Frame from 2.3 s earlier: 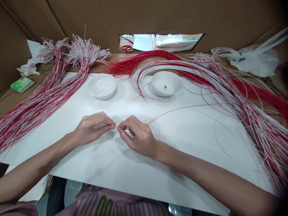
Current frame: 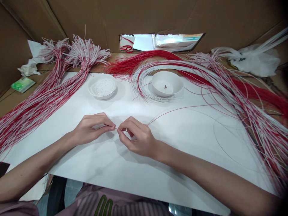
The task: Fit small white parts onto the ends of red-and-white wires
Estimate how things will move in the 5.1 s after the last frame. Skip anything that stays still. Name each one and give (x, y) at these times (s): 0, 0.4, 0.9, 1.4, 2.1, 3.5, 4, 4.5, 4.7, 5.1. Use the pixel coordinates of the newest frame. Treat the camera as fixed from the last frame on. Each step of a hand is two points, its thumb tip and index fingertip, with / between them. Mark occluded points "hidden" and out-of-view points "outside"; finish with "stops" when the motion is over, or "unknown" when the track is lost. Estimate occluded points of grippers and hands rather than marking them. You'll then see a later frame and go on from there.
left hand: (112, 129)/(115, 129) (112, 129)/(116, 129) (112, 127)/(114, 126) (112, 128)/(116, 128) (111, 127)/(115, 128) (104, 119)/(109, 120) (109, 124)/(114, 120) (110, 118)/(113, 119) (109, 117)/(112, 119) (112, 122)/(114, 122)
right hand: (121, 130)/(120, 133) (121, 130)/(120, 133) (121, 128)/(119, 130) (121, 128)/(119, 130) (119, 129)/(116, 128) (130, 124)/(129, 126) (121, 126)/(118, 128) (122, 123)/(118, 126) stops

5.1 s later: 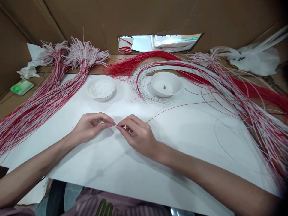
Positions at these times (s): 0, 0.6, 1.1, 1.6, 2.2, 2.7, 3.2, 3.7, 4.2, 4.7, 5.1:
left hand: (111, 124)/(113, 123) (112, 124)/(114, 123) (112, 124)/(114, 125) (112, 126)/(114, 125) (112, 126)/(116, 126) (107, 119)/(108, 119) (108, 121)/(110, 119) (110, 120)/(112, 121) (112, 123)/(113, 123) stops
right hand: (120, 127)/(118, 128) (121, 127)/(118, 129) (121, 128)/(118, 129) (121, 129)/(117, 129) (119, 129)/(116, 128) (129, 124)/(123, 124) (124, 124)/(121, 126) (123, 124)/(121, 127) (121, 127)/(120, 129) stops

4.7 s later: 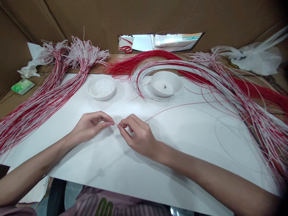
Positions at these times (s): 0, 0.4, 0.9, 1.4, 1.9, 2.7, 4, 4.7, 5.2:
left hand: (112, 123)/(113, 122) (112, 123)/(113, 123) (112, 124)/(113, 125) (113, 125)/(113, 125) (113, 126)/(113, 125) (112, 124)/(113, 125) (111, 119)/(114, 120) (114, 119)/(118, 118) (114, 116)/(114, 116)
right hand: (121, 126)/(120, 129) (122, 126)/(121, 129) (122, 127)/(119, 131) (121, 127)/(119, 131) (121, 128)/(118, 131) (122, 128)/(120, 130) (123, 123)/(122, 126) stops

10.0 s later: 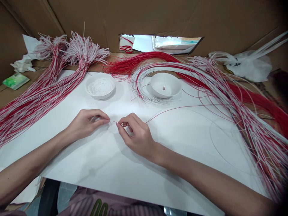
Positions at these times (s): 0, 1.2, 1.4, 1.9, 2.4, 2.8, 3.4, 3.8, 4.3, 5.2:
small white plastic part: (110, 121) (111, 124) (111, 125) (112, 125) (112, 126) (112, 127) (113, 124) (113, 124) hidden hidden
right hand: (121, 124)/(119, 127) (119, 129)/(118, 131) (119, 129)/(118, 132) (119, 129)/(118, 132) (118, 129)/(118, 131) (119, 130)/(118, 132) (119, 127)/(117, 129) (118, 126)/(117, 127) (125, 124)/(121, 125) (121, 123)/(118, 125)

